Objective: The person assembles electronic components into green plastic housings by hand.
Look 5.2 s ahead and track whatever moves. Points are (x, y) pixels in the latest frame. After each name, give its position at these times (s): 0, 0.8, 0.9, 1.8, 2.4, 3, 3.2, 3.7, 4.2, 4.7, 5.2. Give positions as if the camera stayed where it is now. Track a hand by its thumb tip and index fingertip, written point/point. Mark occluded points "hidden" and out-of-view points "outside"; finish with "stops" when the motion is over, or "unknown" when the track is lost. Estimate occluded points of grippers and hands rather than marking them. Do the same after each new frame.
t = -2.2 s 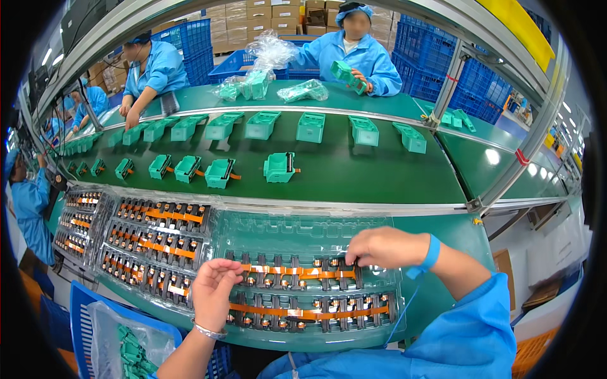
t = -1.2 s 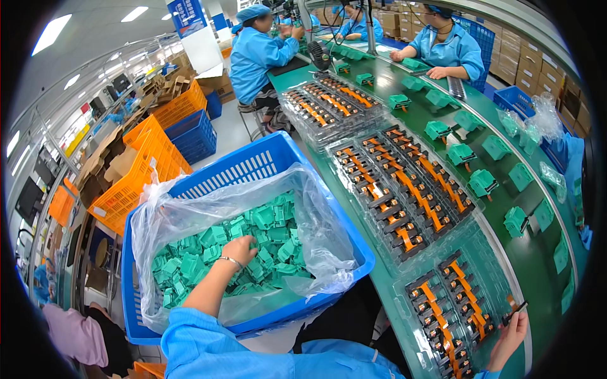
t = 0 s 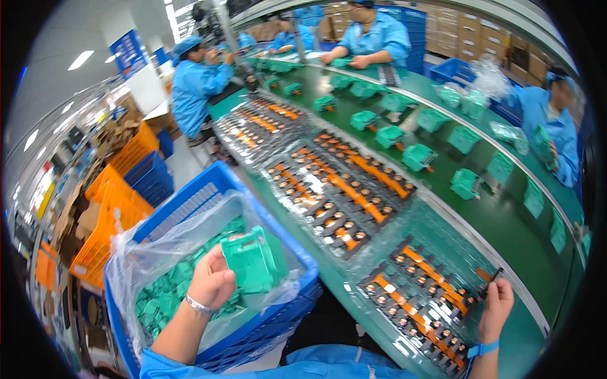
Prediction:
green plastic housing: (254, 261) (416, 289) (417, 291) (423, 295) (426, 301) (426, 305) (429, 302) (448, 293) (432, 310) (495, 221) (463, 193)
black component with orange ribbon cable: (491, 282) (494, 281) (494, 282) (452, 287) (445, 296) (444, 299) (447, 296) (463, 295) (445, 308) (509, 225) (475, 197)
left hand: (233, 275)/(241, 240) (414, 289)/(415, 264) (413, 290)/(415, 265) (416, 310)/(423, 270) (420, 314)/(428, 278) (422, 316)/(432, 281) (422, 314)/(432, 277) (420, 309)/(436, 278) (424, 298)/(429, 293) (405, 269)/(406, 255) (399, 263)/(401, 249)
right hand: (492, 284)/(492, 285) (490, 286)/(490, 284) (489, 288)/(490, 285) (446, 299)/(451, 291) (441, 304)/(443, 297) (438, 309)/(440, 304) (441, 304)/(445, 300) (457, 310)/(462, 303) (443, 322)/(443, 314) (504, 229)/(506, 227) (471, 196)/(475, 198)

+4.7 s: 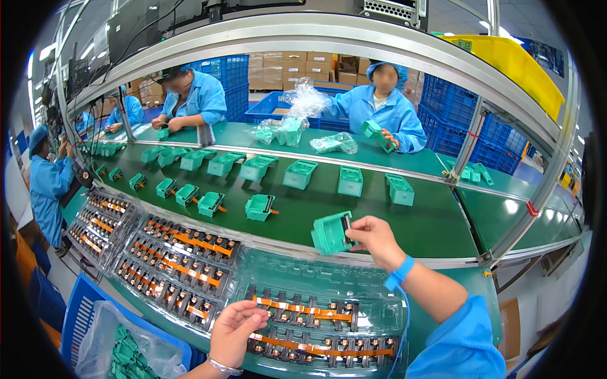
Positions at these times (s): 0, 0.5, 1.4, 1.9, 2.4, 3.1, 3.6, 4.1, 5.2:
green plastic housing: (331, 234) (297, 220) (270, 214) stops
black component with orange ribbon cable: (347, 230) (310, 218) (283, 213) stops
green plastic housing: hidden hidden hidden hidden hidden (128, 373) (292, 336) (309, 309) (291, 303)
black component with orange ribbon cable: (354, 317) (354, 317) (353, 312) (347, 288) (351, 280) (349, 283) (346, 310) (334, 311) (343, 293)
left hand: (256, 316)/(253, 305) (253, 312)/(249, 300) (169, 312)/(162, 299) outside outside outside/(112, 367) (263, 336)/(268, 318) (300, 332)/(297, 311) (273, 316)/(281, 306)
right hand: (347, 234)/(350, 231) (307, 218)/(313, 217) (361, 316)/(352, 311) (356, 285)/(358, 283) (359, 275)/(358, 278) (356, 281)/(358, 280) (345, 312)/(344, 315) (333, 313)/(333, 318) (345, 295)/(338, 294)

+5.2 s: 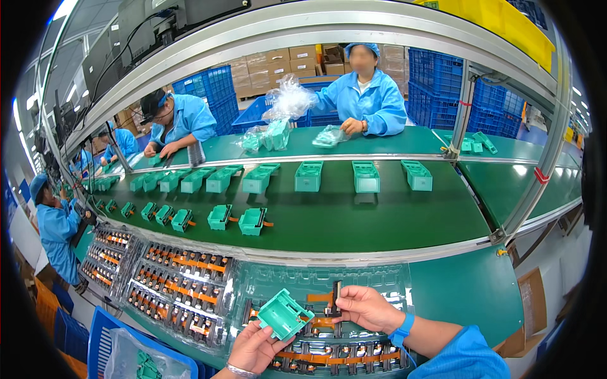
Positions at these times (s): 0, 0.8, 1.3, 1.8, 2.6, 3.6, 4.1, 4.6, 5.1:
green plastic housing: (285, 315) (293, 322) (298, 326) (299, 327) (308, 332) outside (318, 286) (281, 235) (270, 234)
black component with orange ribbon cable: (336, 299) (324, 314) (320, 318) (321, 318) (325, 325) (309, 364) (336, 281) (293, 231) (282, 230)
left hand: (267, 329)/(275, 318) (285, 340)/(278, 332) (294, 344)/(286, 334) (294, 344)/(284, 337) (302, 353)/(292, 345) (296, 359)/(300, 351) (177, 341)/(171, 328) outside outside
right hand: (341, 300)/(334, 300) (334, 320)/(331, 310) (328, 323)/(329, 316) (328, 323)/(329, 317) (328, 331)/(332, 324) (328, 357)/(324, 355) (344, 277)/(346, 271) (297, 228)/(303, 227) (287, 228)/(293, 227)

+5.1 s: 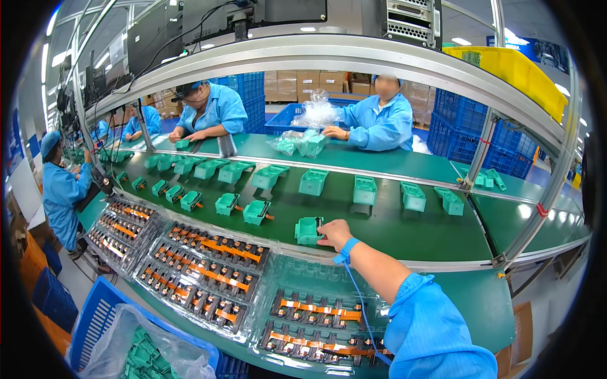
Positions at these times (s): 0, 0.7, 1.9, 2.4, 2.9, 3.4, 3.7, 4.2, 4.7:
green plastic housing: (307, 230) (270, 218) stops
black component with orange ribbon cable: (321, 228) (280, 216) stops
green plastic housing: hidden (133, 348) (317, 337) (321, 319) (311, 316) (321, 324) (320, 325) (324, 328) (329, 331)
black component with orange ribbon cable: (361, 316) (361, 316) (347, 328) (346, 319) (360, 306) (349, 313) (348, 314) (345, 318) (345, 322)
left hand: outside (127, 356)/(130, 345) (306, 349)/(326, 348) (311, 337)/(304, 317) (306, 332)/(297, 322) (317, 340)/(308, 327) (315, 338)/(307, 327) (320, 339)/(311, 328) (324, 343)/(316, 330)
right hand: (318, 229)/(323, 228) (371, 249)/(366, 246) (352, 318)/(350, 324) (351, 314)/(349, 317) (361, 306)/(360, 297) (350, 317)/(351, 307) (350, 316)/(349, 307) (347, 321)/(346, 313) (345, 329)/(350, 321)

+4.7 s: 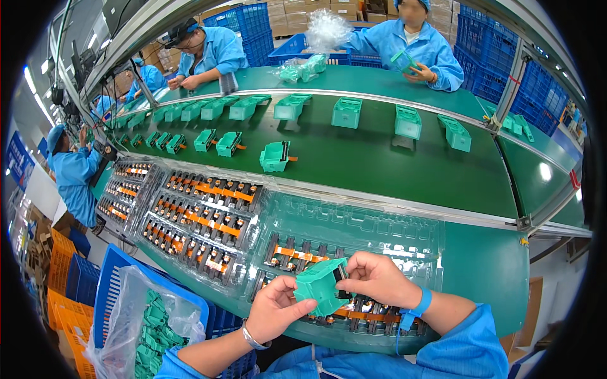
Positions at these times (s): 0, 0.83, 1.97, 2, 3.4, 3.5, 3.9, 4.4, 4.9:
green plastic housing: (322, 287) (317, 280) (333, 307) (333, 308) (351, 151) (347, 152) (319, 159) stops
black component with orange ribbon cable: (340, 279) (337, 274) (343, 296) (343, 297) (365, 145) (361, 146) (334, 158) stops
left hand: (311, 304)/(304, 287) (301, 295)/(295, 282) (307, 311)/(301, 285) (308, 311)/(304, 289) outside outside/(151, 375) outside/(158, 376) (158, 378)/outside (135, 367)/(131, 363)
right hand: (338, 286)/(347, 277) (338, 285)/(339, 271) (350, 296)/(350, 294) (350, 296)/(348, 294) (368, 138)/(368, 143) (367, 137)/(367, 144) (393, 165)/(395, 165) (434, 227)/(431, 224) (436, 322)/(428, 315)

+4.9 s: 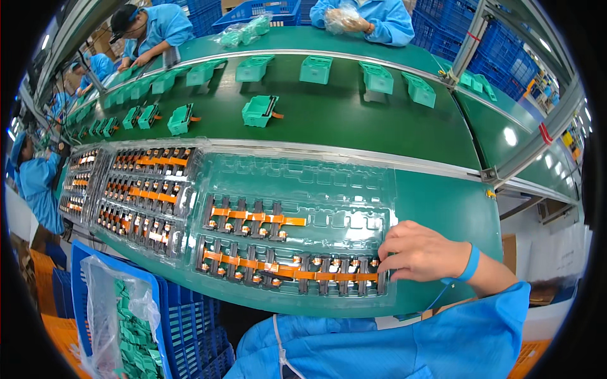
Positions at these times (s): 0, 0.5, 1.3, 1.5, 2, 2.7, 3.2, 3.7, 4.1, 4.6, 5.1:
green plastic housing: hidden (101, 257) (235, 234) (238, 234) (240, 239) (246, 245) (253, 247) (259, 242) (293, 120) (277, 112) (270, 111)
black component with orange ribbon cable: (382, 275) (375, 271) (269, 221) (262, 224) (265, 226) (267, 235) (271, 237) (277, 238) (315, 114) (292, 108) (285, 106)
left hand: (122, 369)/(119, 367) (76, 278)/(91, 244) (246, 256)/(220, 213) (249, 256)/(224, 215) (253, 261)/(229, 221) (259, 267)/(235, 233) (267, 268)/(237, 228) (263, 279)/(238, 224) (134, 293)/(104, 268) outside outside
right hand: (396, 278)/(385, 271) (385, 277)/(375, 269) (281, 235)/(281, 217) (274, 237)/(277, 220) (273, 236)/(276, 225) (272, 240)/(278, 227) (274, 246)/(284, 234) (295, 240)/(290, 238) (319, 122)/(328, 116) (293, 109)/(298, 110) (325, 156)/(321, 151)

